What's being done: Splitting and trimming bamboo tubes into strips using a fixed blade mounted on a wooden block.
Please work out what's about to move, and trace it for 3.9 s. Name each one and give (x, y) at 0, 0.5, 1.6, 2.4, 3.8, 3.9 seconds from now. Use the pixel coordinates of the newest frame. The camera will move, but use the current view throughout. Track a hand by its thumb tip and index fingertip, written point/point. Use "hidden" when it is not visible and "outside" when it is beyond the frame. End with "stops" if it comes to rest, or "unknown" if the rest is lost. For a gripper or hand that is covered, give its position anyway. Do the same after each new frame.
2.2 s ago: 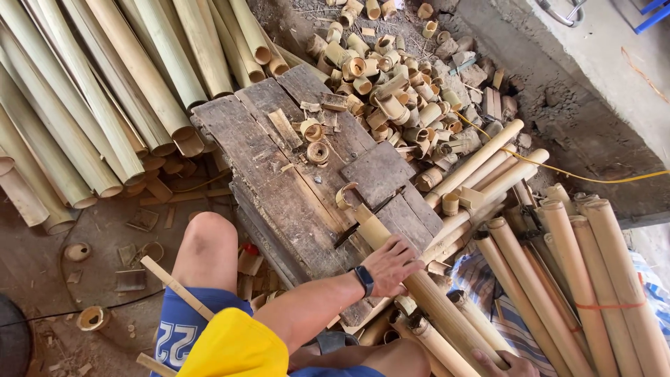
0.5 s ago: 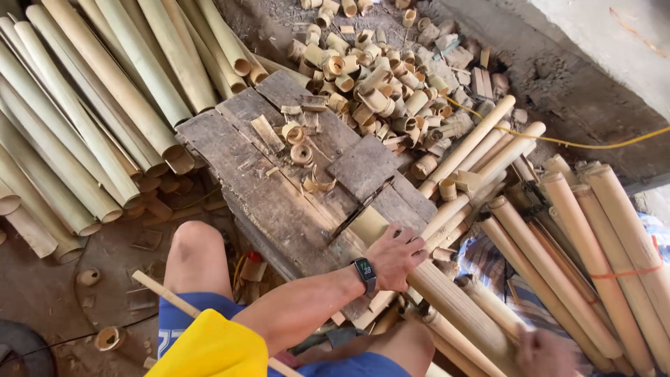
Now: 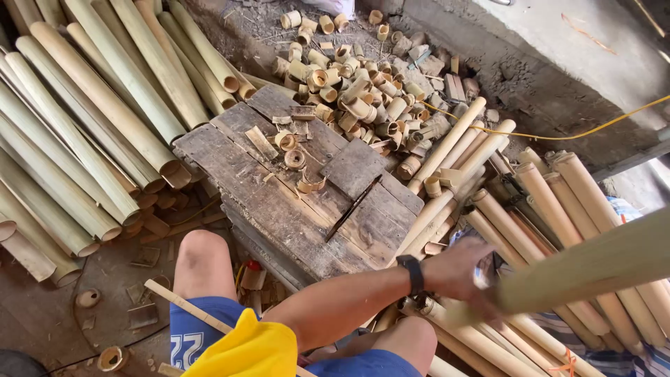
bamboo tube: (576, 270) (343, 262) (352, 261) (431, 312) (418, 283) (419, 284)
thin bamboo measuring stick: hidden (358, 260) (356, 262) (395, 278) hidden hidden
left hand: (486, 314)/(492, 261) (313, 235)/(329, 217) (284, 202)/(286, 205) (349, 222)/(362, 239) (396, 285)/(410, 250) (395, 284)/(408, 251)

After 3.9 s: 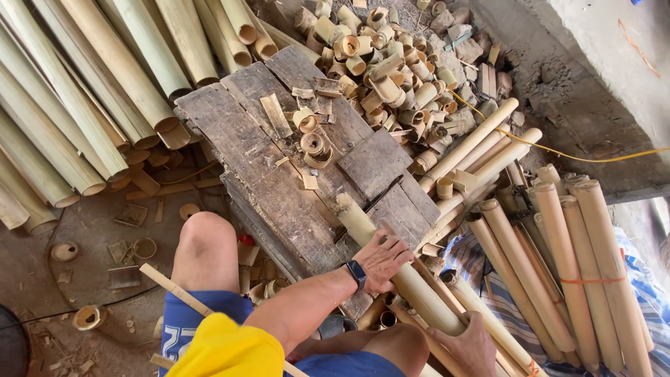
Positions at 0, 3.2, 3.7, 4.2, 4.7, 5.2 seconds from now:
thin bamboo measuring stick: hidden hidden outside (402, 372) (399, 355) outside
short bamboo offcut: hidden (316, 181) hidden hidden (344, 64) (344, 64)
left hand: (390, 286)/(408, 254) (319, 171)/(310, 164) (348, 229)/(354, 219) unknown

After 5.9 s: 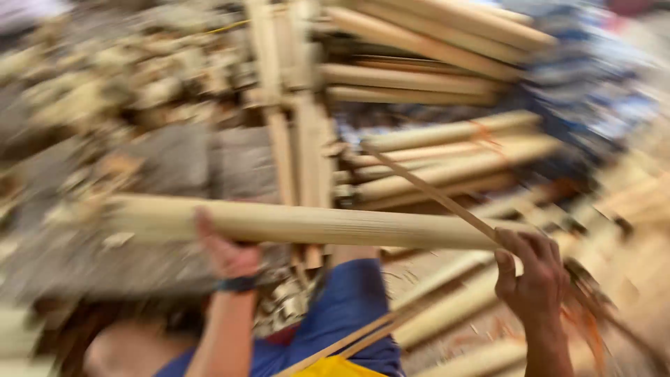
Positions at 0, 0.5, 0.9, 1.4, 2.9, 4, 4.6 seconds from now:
pale green bamboo tube: (319, 225) (319, 233) (281, 259) (385, 220) (373, 205) (388, 252) (294, 92)
thin bamboo measuring stick: (482, 227) (289, 240) (281, 253) (352, 215) hidden (461, 225) (445, 226)
left hand: (200, 207)/(226, 201) (227, 256)/(221, 246) (196, 254)/(204, 242) (283, 250)/(274, 240) (314, 246)/(306, 215) (234, 298)/(239, 248) (291, 229)/(268, 196)
right hand: (480, 257)/(498, 234) (294, 257)/(282, 246) (302, 270)/(302, 233) (366, 253)/(362, 216) (383, 236)/(395, 203) (362, 240)/(383, 244) (469, 237)/(468, 243)

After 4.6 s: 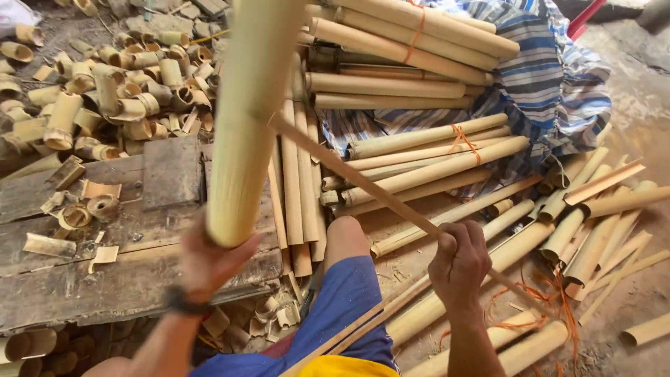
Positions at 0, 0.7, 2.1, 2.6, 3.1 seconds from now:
pale green bamboo tube: (254, 94) (162, 305) (208, 296) (304, 244) (311, 232)
thin bamboo measuring stick: (414, 217) (282, 260) (213, 288) (290, 236) (290, 221)
left hand: (261, 235)/(234, 204) (158, 294)/(164, 277) (101, 337)/(121, 319) (222, 246)/(237, 246) (278, 253)/(265, 223)
right hand: (437, 226)/(437, 232) (285, 269)/(278, 250) (304, 246)/(305, 237) (315, 255)/(301, 223) (335, 245)/(326, 205)

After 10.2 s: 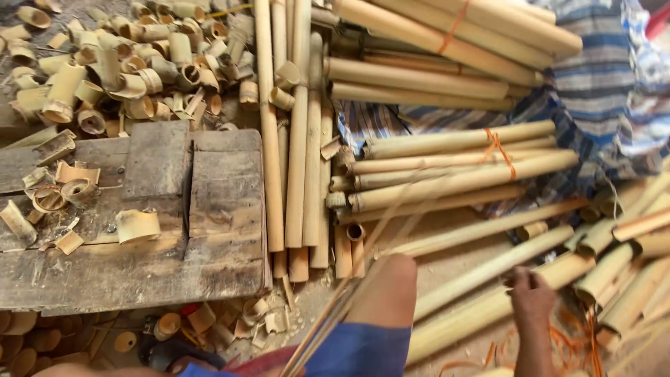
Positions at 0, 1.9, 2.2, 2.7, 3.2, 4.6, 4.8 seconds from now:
bunch of thin bamboo strips: (351, 283) hidden hidden hidden (297, 135) (312, 235) (312, 221)
cream bamboo tube: (417, 80) (465, 125) (474, 183) (497, 256) stops
greenish bamboo tube: (422, 98) (422, 98) (422, 98) (439, 88) (487, 138) (469, 197) (469, 197)
right hand: (513, 270)/(509, 270) (391, 202)/(389, 172) (390, 230)/(396, 207) (363, 111)/(358, 94) (431, 185)/(420, 162) (338, 243)/(337, 245) (333, 245)/(331, 255)

